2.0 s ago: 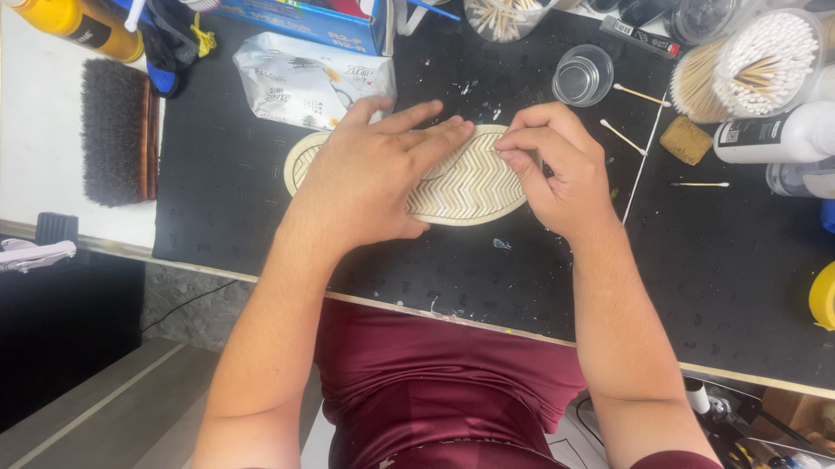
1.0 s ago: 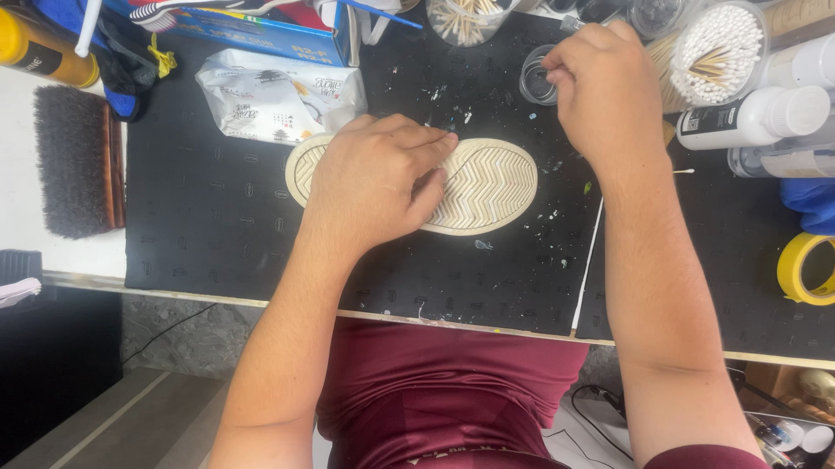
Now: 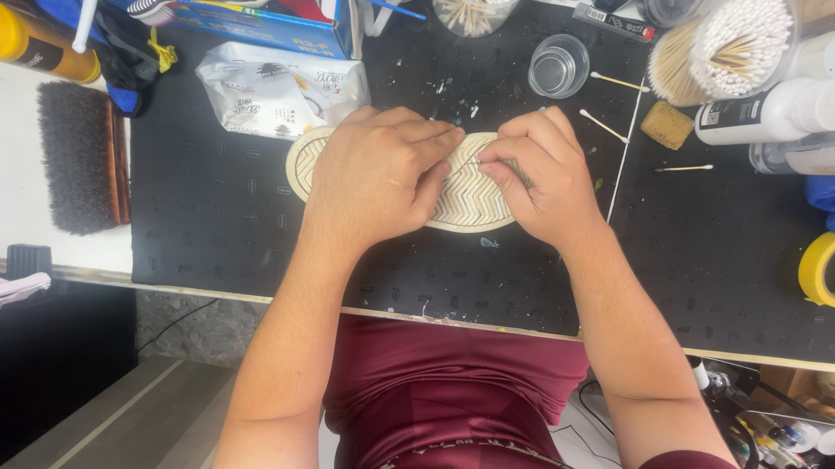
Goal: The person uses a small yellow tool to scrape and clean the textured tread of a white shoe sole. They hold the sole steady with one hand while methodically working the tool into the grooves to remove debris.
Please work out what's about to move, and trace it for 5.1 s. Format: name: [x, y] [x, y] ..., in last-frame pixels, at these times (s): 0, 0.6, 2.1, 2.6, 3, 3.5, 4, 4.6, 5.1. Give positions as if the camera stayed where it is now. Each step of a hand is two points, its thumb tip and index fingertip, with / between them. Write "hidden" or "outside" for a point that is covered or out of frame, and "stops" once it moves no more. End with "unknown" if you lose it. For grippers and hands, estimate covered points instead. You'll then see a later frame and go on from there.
right hand: [482, 166]/[490, 155] [488, 158]/[483, 153] [488, 160]/[481, 156] [491, 166]/[484, 163] [490, 161]/[482, 160] [494, 157]/[480, 152] [498, 159]/[480, 151] [495, 172]/[487, 171] [490, 173]/[483, 168]

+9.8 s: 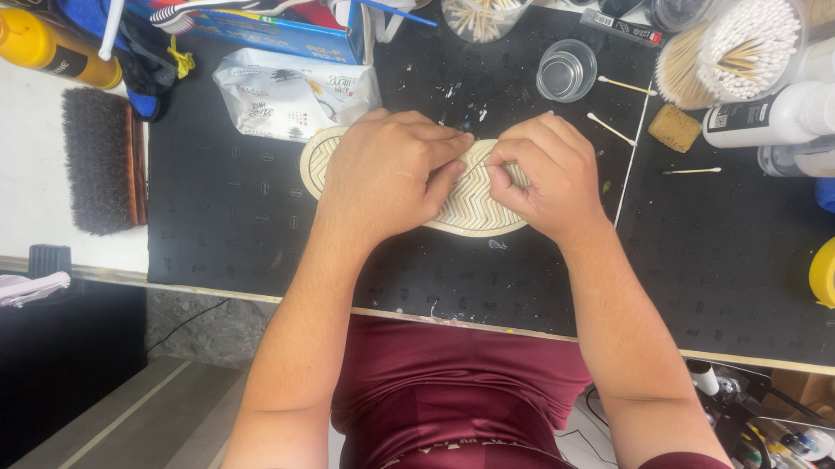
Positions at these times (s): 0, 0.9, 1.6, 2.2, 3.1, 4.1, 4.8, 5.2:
small yellow scraping tool: [504, 163] hidden hidden [517, 182] [517, 161] [513, 165] [510, 163] [498, 174]
right hand: [495, 166]/[501, 161] [495, 169]/[498, 158] [513, 193]/[499, 182] [494, 190]/[501, 162] [496, 168]/[503, 161] [490, 160]/[493, 159] [488, 160]/[491, 157] [488, 162]/[485, 164]

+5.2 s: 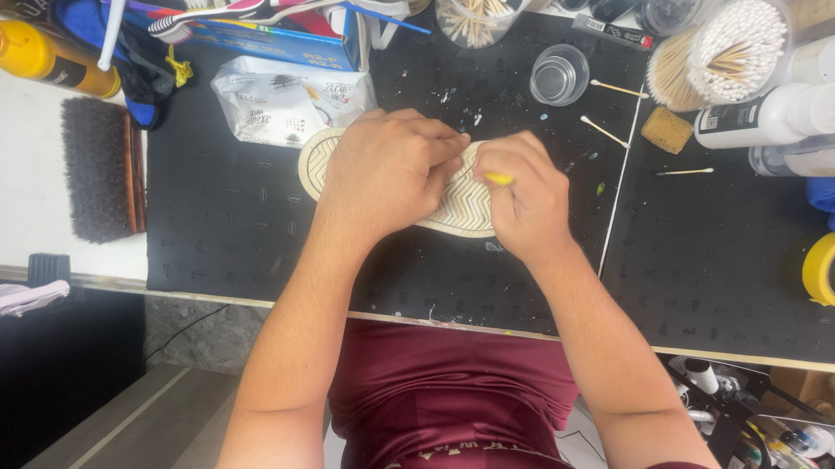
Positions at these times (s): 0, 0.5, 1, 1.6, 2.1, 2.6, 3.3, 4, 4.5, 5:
white sneaker with zigzag tread: [425, 182] [424, 182] [425, 183] [424, 183] [424, 184] [425, 188] [429, 190] [400, 170] [411, 165] [412, 166]
small yellow scraping tool: [496, 177] [501, 183] [514, 165] [514, 162] [563, 144] [560, 153] [561, 146] [590, 83] [560, 131] [478, 152]
left hand: [456, 159]/[462, 148] [452, 159]/[458, 148] [456, 159]/[459, 150] [457, 159]/[461, 147] [483, 192]/[458, 152] [484, 159]/[479, 138] [431, 236]/[454, 145] [439, 214]/[394, 122] [427, 216]/[403, 111] [431, 213]/[404, 122]
right hand: [485, 165]/[483, 168] [486, 172]/[484, 174] [486, 172]/[496, 164] [486, 169]/[494, 160] [537, 152]/[556, 139] [533, 158]/[551, 145] [532, 155]/[550, 140] [567, 76]/[577, 71] [537, 134]/[550, 127] [466, 157]/[465, 147]

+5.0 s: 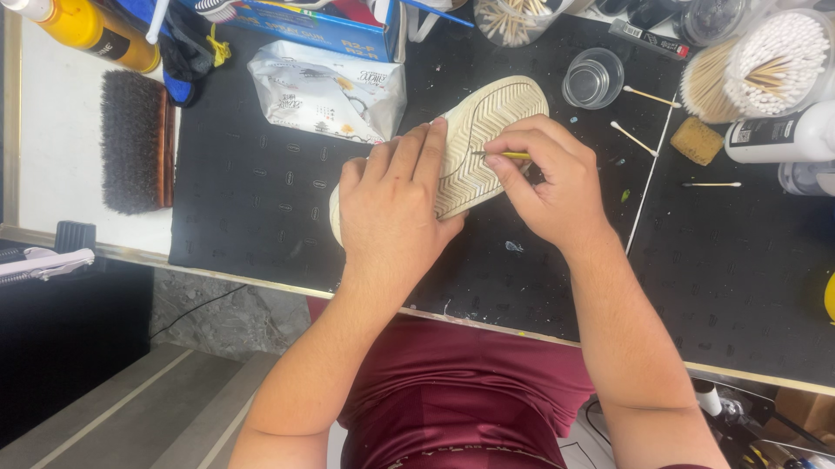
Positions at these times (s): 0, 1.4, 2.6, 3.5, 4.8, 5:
small yellow scraping tool: [506, 154] [486, 162] hidden hidden hidden hidden
right hand: [493, 159]/[494, 148] [482, 167]/[484, 161] [484, 180]/[485, 175] [484, 189]/[482, 182] [485, 174]/[483, 167] [482, 181]/[479, 170]

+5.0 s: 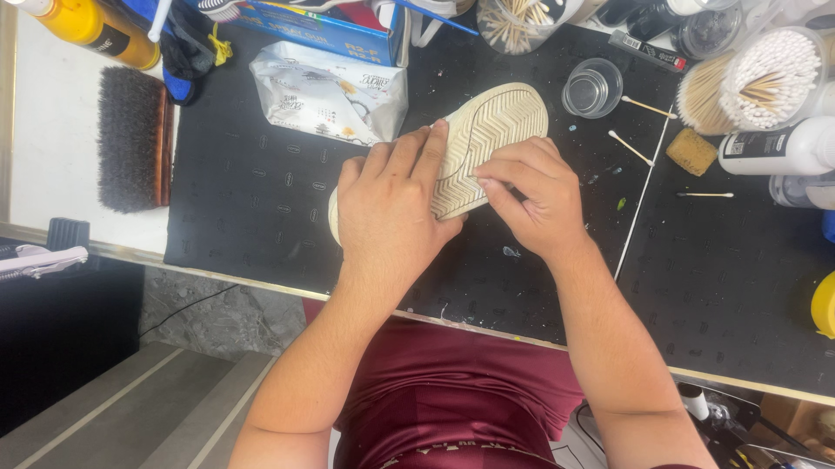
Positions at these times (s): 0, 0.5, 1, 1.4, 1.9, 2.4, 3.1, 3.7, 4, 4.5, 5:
small yellow scraping tool: hidden hidden hidden hidden hidden [482, 174] [482, 171] [483, 169] [515, 165] [502, 150] [504, 163]
left hand: [454, 217]/[438, 122] [455, 216]/[440, 121] [455, 214]/[439, 120] [452, 218]/[439, 122] [453, 219]/[439, 124] [455, 221]/[440, 126] [454, 221]/[441, 124] [523, 341]/[545, 287] outside [500, 376]/[514, 342] [505, 181]/[487, 158]
right hand: [483, 182]/[480, 171] [483, 169]/[485, 158] [483, 166]/[480, 164] [483, 172]/[480, 167] [483, 179]/[477, 176] [486, 171]/[481, 168] [488, 169]/[480, 167] [484, 170]/[482, 163] [491, 154]/[491, 149] [499, 152]/[499, 144] [506, 168]/[510, 154]

